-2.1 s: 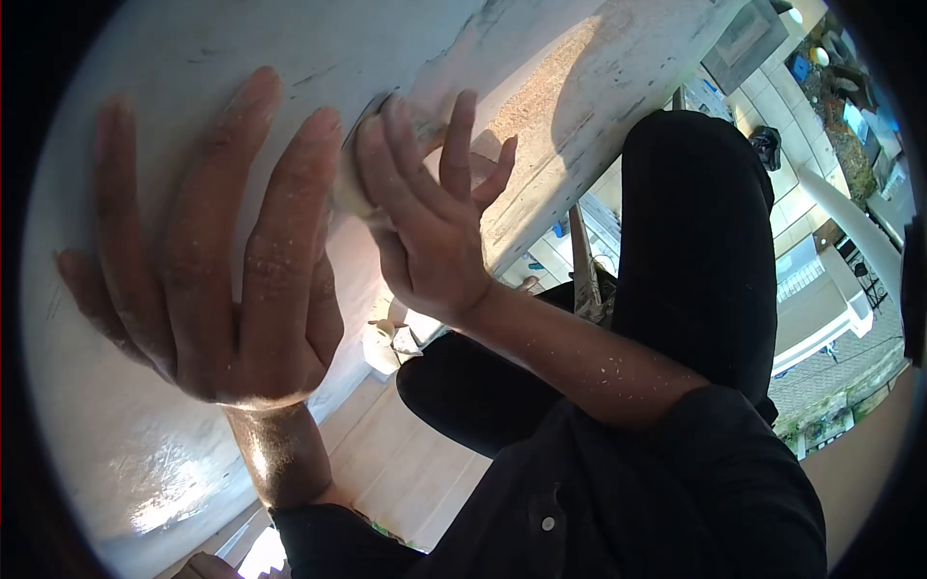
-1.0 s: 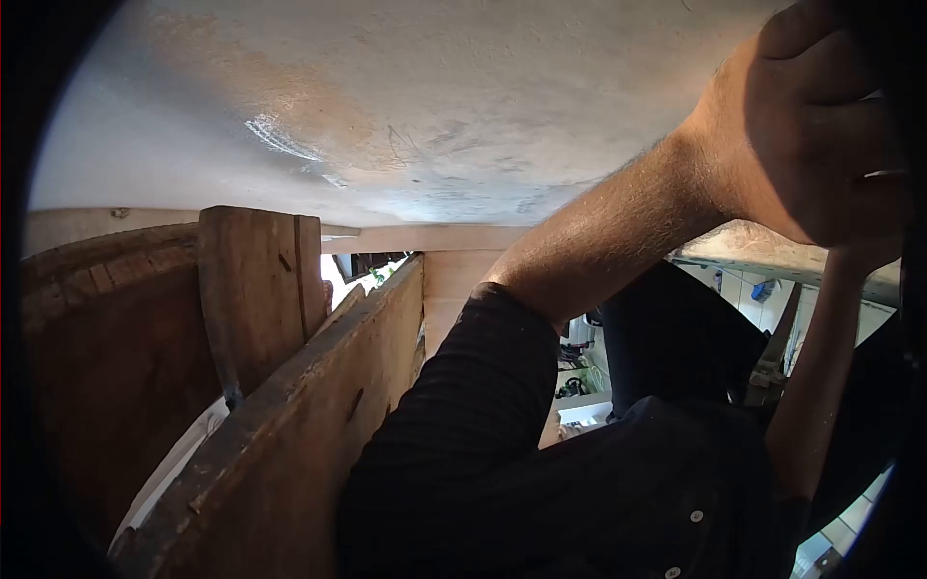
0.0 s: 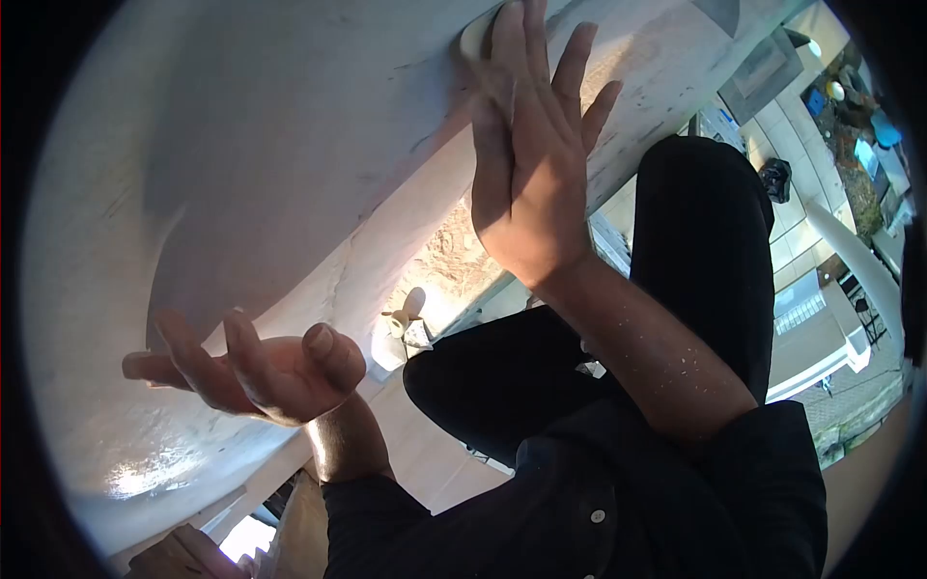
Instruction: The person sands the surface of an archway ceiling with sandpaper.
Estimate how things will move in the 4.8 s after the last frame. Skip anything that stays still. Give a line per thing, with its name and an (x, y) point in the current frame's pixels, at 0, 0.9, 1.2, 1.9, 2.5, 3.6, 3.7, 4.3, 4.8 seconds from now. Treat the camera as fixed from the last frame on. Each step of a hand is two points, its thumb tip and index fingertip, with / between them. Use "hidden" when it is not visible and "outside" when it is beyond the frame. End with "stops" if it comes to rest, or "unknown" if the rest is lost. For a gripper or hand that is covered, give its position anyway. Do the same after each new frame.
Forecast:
folded brown sandpaper sheet: (479, 46) (658, 37) (710, 18) hidden hidden (726, 281) stops
left hand: (316, 330)/(235, 284) (522, 288)/(474, 241) (508, 279)/(480, 251) (513, 284)/(481, 241) (516, 286)/(486, 237) (516, 278)/(476, 235) (527, 293)/(490, 248) (641, 320)/(640, 292) (645, 318)/(647, 288)
right hand: (482, 98)/(494, 19) outside outside outside unknown

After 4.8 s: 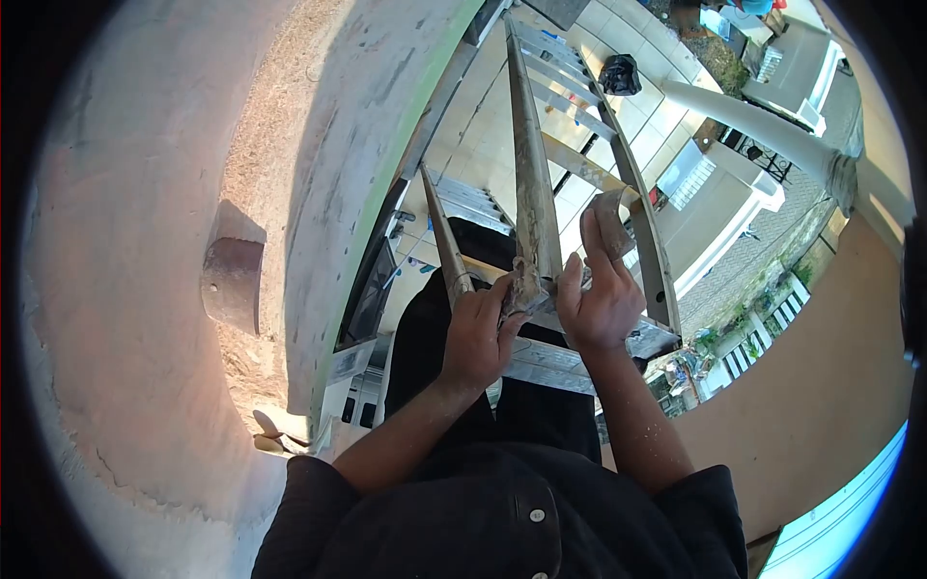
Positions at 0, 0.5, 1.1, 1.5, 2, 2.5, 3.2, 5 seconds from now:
folded brown sandpaper sheet: (611, 224) (607, 227) (610, 241) (615, 248) (696, 294) hidden hidden (541, 326)
left hand: (523, 314)/(509, 276) (526, 317)/(508, 274) (521, 314)/(511, 278) (519, 311)/(509, 277) (520, 310)/(512, 286) (532, 326)/(530, 298) (528, 354)/(521, 343) (484, 288)/(513, 267)
right hand: (569, 257)/(595, 212) (575, 262)/(591, 215) (569, 264)/(597, 223) (566, 275)/(594, 230) (694, 320)/(705, 281) (705, 312)/(707, 280) (682, 364)/(694, 332) (540, 303)/(555, 319)

